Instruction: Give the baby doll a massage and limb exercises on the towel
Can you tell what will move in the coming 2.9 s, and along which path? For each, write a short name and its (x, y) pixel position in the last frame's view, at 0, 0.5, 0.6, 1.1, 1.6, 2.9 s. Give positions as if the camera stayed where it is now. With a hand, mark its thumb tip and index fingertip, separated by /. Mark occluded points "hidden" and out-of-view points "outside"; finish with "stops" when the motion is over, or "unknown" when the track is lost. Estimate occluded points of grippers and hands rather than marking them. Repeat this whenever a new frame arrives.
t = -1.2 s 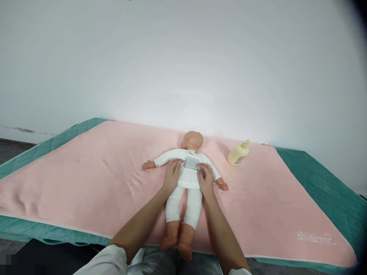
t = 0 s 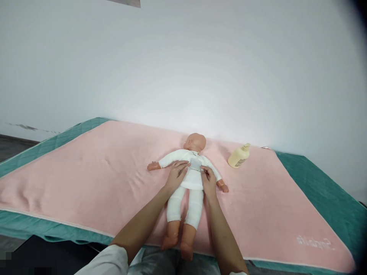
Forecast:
left hand: (187, 167)/(192, 165) (194, 170)/(194, 160) (194, 170)/(194, 160) (192, 169)/(195, 161) (194, 163)/(197, 159) (172, 155)/(174, 162)
right hand: (204, 172)/(201, 167) (201, 168)/(199, 162) (201, 167)/(199, 161) (201, 167)/(199, 162) (198, 163)/(195, 158) (202, 164)/(200, 160)

